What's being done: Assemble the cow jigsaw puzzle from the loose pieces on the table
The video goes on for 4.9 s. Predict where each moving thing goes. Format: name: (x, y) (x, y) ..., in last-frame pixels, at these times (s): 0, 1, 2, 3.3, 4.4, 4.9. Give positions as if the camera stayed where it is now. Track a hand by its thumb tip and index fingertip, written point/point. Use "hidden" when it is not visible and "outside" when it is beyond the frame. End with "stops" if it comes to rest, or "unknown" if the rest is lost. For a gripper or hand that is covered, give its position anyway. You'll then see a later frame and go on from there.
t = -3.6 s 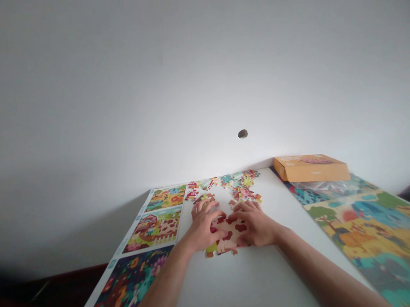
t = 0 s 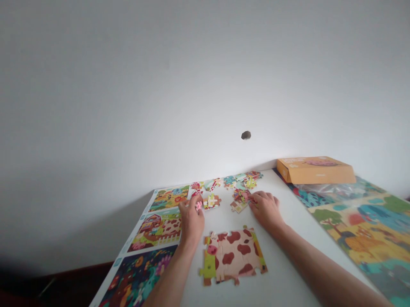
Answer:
teal-backed puzzle piece: (199, 205) (219, 199) (215, 207) (217, 213) hidden hidden
left hand: (198, 208)/(200, 197) (216, 215)/(222, 211) (217, 213)/(218, 209) (220, 216)/(219, 208) (217, 213)/(218, 205) (220, 217)/(221, 205)
right hand: (252, 203)/(248, 198) (260, 202)/(252, 197) (260, 203)/(252, 197) (260, 204)/(252, 198) (245, 209)/(239, 201) (249, 205)/(245, 198)

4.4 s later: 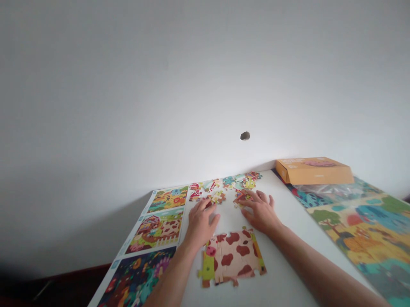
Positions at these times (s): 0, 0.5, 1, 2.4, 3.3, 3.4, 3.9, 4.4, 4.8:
left hand: (216, 214)/(217, 206) (219, 217)/(220, 206) (217, 215)/(218, 204) (216, 213)/(217, 208) (214, 215)/(221, 211) (216, 217)/(223, 212) (223, 223)/(229, 218) (228, 227)/(234, 220) (237, 251)/(243, 239)
right hand: (244, 210)/(238, 202) (248, 206)/(244, 199) (227, 194)/(221, 180) (247, 201)/(244, 195) (250, 204)/(244, 195) (252, 204)/(252, 198) (246, 209)/(242, 201) (247, 208)/(239, 202) (253, 203)/(250, 197)

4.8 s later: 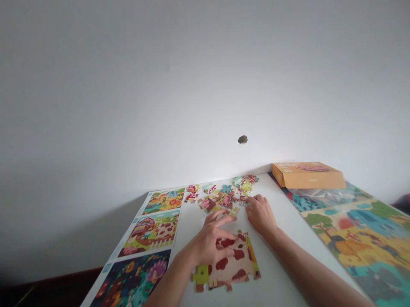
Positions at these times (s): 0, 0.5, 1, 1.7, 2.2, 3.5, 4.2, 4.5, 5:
joined cow-body puzzle section: (227, 261) (227, 261) (227, 261) (227, 261) (227, 261) (218, 249) stops
pink puzzle piece with brown spots: (227, 273) (227, 273) (227, 273) (227, 273) (227, 273) (219, 259) stops
puzzle piece with cow legs and white fence: hidden hidden (246, 202) (241, 203) (232, 214) (234, 237) (238, 257) (238, 265) (236, 267)
left hand: (232, 255)/(239, 242) (234, 259)/(239, 243) (231, 246)/(235, 228) (223, 228)/(228, 220) (222, 227)/(224, 225) (214, 225)/(225, 229) (222, 231)/(226, 230) stops
right hand: (249, 206)/(246, 200) (250, 206)/(245, 200) (248, 203)/(249, 198) (248, 207)/(245, 196) (237, 222)/(230, 205) (239, 227)/(239, 228) (241, 253)/(233, 245) (242, 260)/(233, 249) (242, 265)/(240, 252)

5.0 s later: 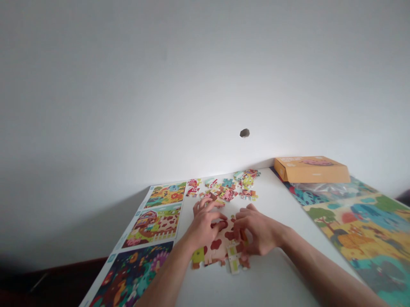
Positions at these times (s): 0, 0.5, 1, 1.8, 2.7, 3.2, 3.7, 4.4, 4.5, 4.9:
pink puzzle piece with brown spots: (220, 251) (220, 251) (220, 251) (220, 251) (220, 251) (220, 251) (220, 251) (223, 253) (223, 253) (226, 244)
puzzle piece with cow legs and white fence: (238, 258) (236, 266) (235, 272) (240, 276) (232, 287) (230, 283) (229, 282) (229, 279) stops
left hand: (224, 223)/(227, 223) (222, 223)/(227, 223) (222, 222)/(227, 223) (221, 223)/(227, 223) (221, 224)/(224, 223) (228, 222)/(229, 222) (228, 222)/(229, 222) (223, 226)/(229, 225) (221, 228)/(230, 218) (227, 244)/(233, 214)
right hand: (243, 257)/(241, 244) (238, 254)/(230, 251) (240, 260)/(231, 256) (239, 263)/(229, 262) (230, 277)/(220, 251) outside/(227, 276) (243, 295)/(231, 277) (235, 257)/(230, 241) (236, 260)/(228, 238) (238, 249)/(231, 226)

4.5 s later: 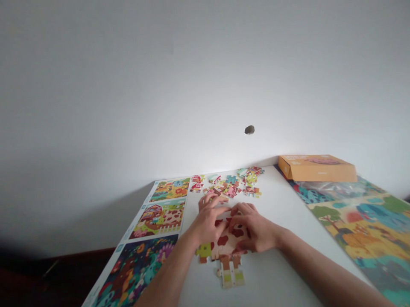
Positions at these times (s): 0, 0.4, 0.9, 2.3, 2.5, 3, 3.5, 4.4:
pink puzzle piece with brown spots: (226, 246) (229, 239) (229, 238) (229, 238) (229, 238) (229, 239) (229, 238) (232, 240)
puzzle piece with cow legs and white fence: (231, 273) (231, 273) (232, 268) (233, 261) stops
left hand: (224, 223)/(233, 214) (230, 239)/(236, 210) (229, 251)/(238, 209) (230, 249)/(237, 207) (231, 251)/(237, 207) (231, 252)/(238, 208) (231, 251)/(236, 213) (217, 205)/(218, 194)
right hand: (239, 254)/(231, 233) (241, 244)/(234, 221) (242, 259)/(230, 221) (240, 249)/(235, 228) (241, 251)/(235, 231) (241, 250)/(237, 229) (238, 257)/(234, 229) (239, 217)/(236, 209)

